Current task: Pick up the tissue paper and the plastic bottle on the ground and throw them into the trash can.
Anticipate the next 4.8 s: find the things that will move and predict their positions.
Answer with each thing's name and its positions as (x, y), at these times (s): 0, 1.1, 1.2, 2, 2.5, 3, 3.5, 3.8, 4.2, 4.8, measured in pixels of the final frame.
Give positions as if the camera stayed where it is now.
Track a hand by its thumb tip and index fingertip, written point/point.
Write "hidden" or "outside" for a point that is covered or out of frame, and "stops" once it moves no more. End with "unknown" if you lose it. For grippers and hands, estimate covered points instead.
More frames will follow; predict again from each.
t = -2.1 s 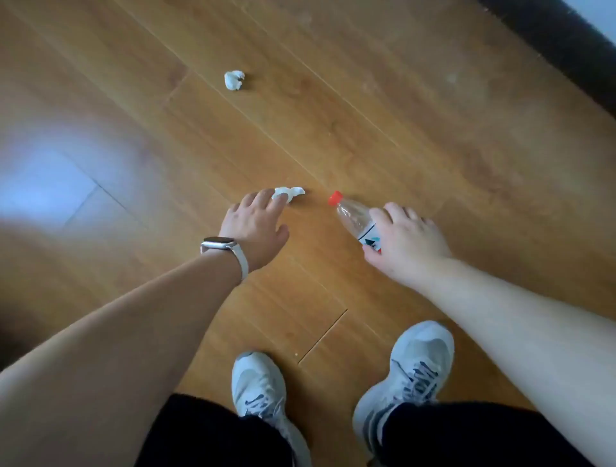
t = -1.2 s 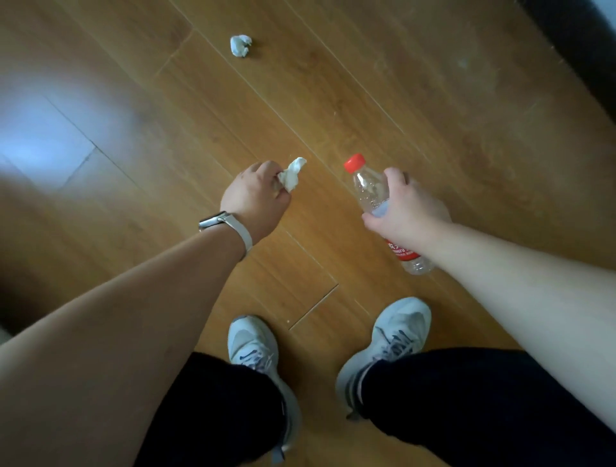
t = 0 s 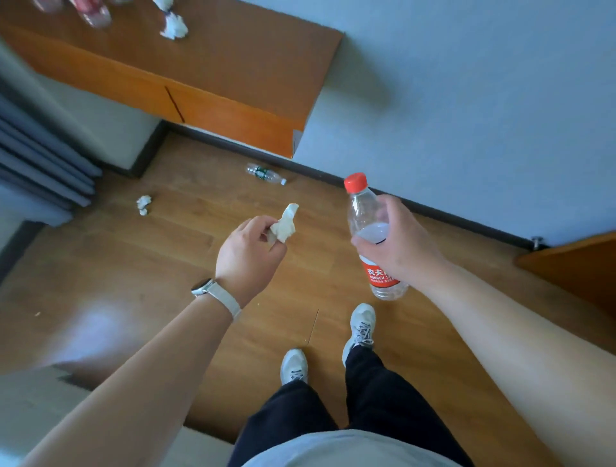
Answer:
twisted white tissue: (285, 223) outside outside outside outside outside outside outside outside outside
red-label plastic bottle: (373, 239) outside outside outside outside outside outside outside outside outside
left hand: (281, 239)/(279, 227) outside outside outside outside outside outside outside outside outside
right hand: (352, 238)/(371, 202) outside outside outside outside outside outside outside outside outside

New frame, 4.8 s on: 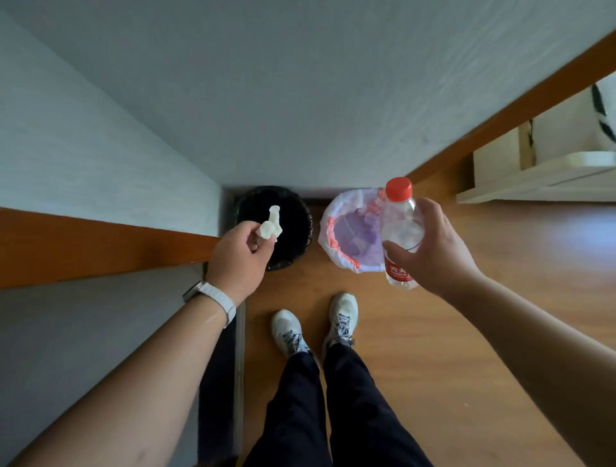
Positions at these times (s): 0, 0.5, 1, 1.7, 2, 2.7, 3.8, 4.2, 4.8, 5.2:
twisted white tissue: (270, 225) (291, 237) (291, 242) hidden hidden hidden hidden hidden hidden hidden
red-label plastic bottle: (401, 234) (358, 232) (354, 240) (354, 240) (354, 240) (354, 240) hidden hidden hidden hidden
left hand: (273, 234)/(267, 236) (292, 242)/(288, 243) (300, 247)/(292, 237) (300, 244)/(296, 211) (338, 280)/(333, 204) unknown
right hand: (385, 246)/(413, 198) (350, 241)/(364, 216) (351, 243)/(359, 227) (411, 265)/(418, 234) (533, 343)/(563, 274) unknown

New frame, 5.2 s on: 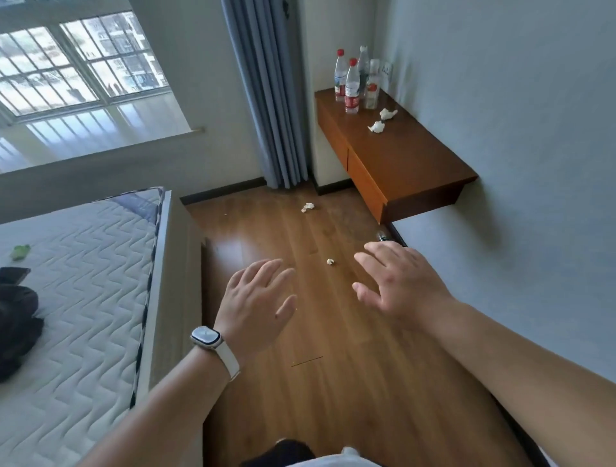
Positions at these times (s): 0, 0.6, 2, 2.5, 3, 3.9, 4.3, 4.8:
small crumpled tissue ball: (330, 261) (330, 261) (330, 261) (330, 261) (330, 261) (349, 250) (346, 252) (339, 240)
green-label plastic bottle: (382, 237) (382, 237) (382, 237) (382, 237) (382, 237) (383, 241) (385, 245) (359, 235)
left hand: (291, 299)/(288, 276) (277, 200)/(280, 190) (312, 183)/(313, 178) (310, 221)/(311, 215) (329, 256)/(330, 253) (350, 250)/(350, 248) (347, 251)/(347, 250) (340, 240)/(340, 238)
right hand: (360, 284)/(366, 262) (325, 195)/(335, 188) (332, 181)/(336, 180) (325, 218)/(331, 217) (343, 249)/(347, 245) (377, 249)/(386, 240) (379, 251)/(390, 245) (356, 241)/(362, 234)

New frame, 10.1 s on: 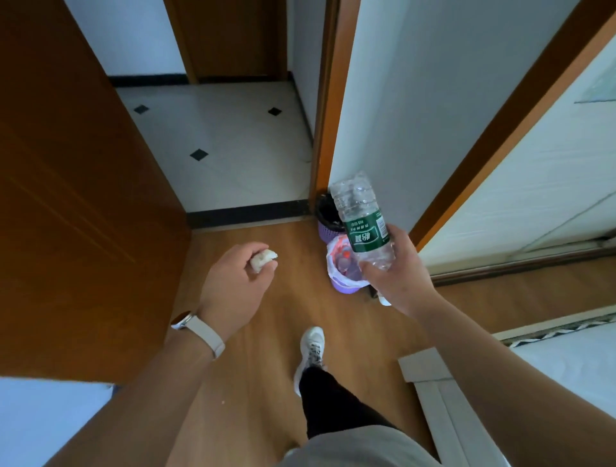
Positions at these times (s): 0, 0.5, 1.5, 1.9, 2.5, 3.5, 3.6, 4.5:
small crumpled tissue ball: (263, 259) (276, 153) (270, 97) (305, 108) (347, 125) (338, 212) (339, 217) hidden
green-label plastic bottle: (364, 229) (336, 151) (357, 148) (366, 176) (382, 184) (353, 262) (349, 261) (350, 272)
left hand: (274, 262)/(270, 247) (283, 156)/(279, 146) (272, 101)/(276, 98) (306, 112)/(311, 110) (348, 128)/(351, 128) (338, 213)/(341, 212) (338, 213)/(342, 212) (348, 141)/(357, 146)
right hand: (352, 261)/(378, 225) (336, 165)/(349, 142) (324, 140)/(352, 130) (333, 155)/(363, 152) (362, 159)/(387, 168) (341, 247)/(357, 252) (339, 247)/(357, 252) (349, 161)/(360, 167)

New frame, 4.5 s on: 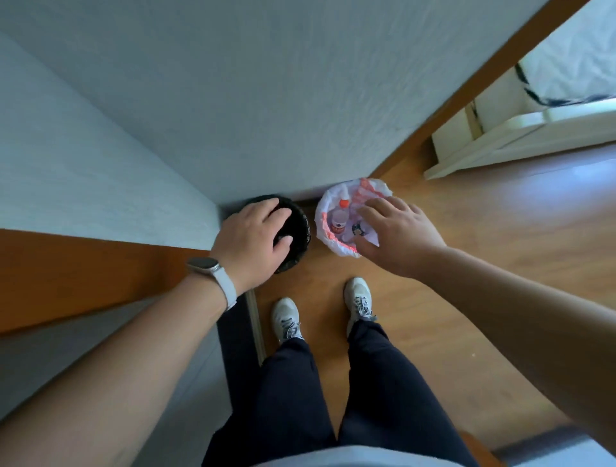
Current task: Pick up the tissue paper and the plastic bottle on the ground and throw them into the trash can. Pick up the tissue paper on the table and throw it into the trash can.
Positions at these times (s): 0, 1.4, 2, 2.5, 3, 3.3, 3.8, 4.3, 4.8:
left hand: (285, 237)/(281, 213) outside outside outside outside outside outside outside outside
right hand: (356, 239)/(359, 214) outside outside outside outside outside outside outside outside

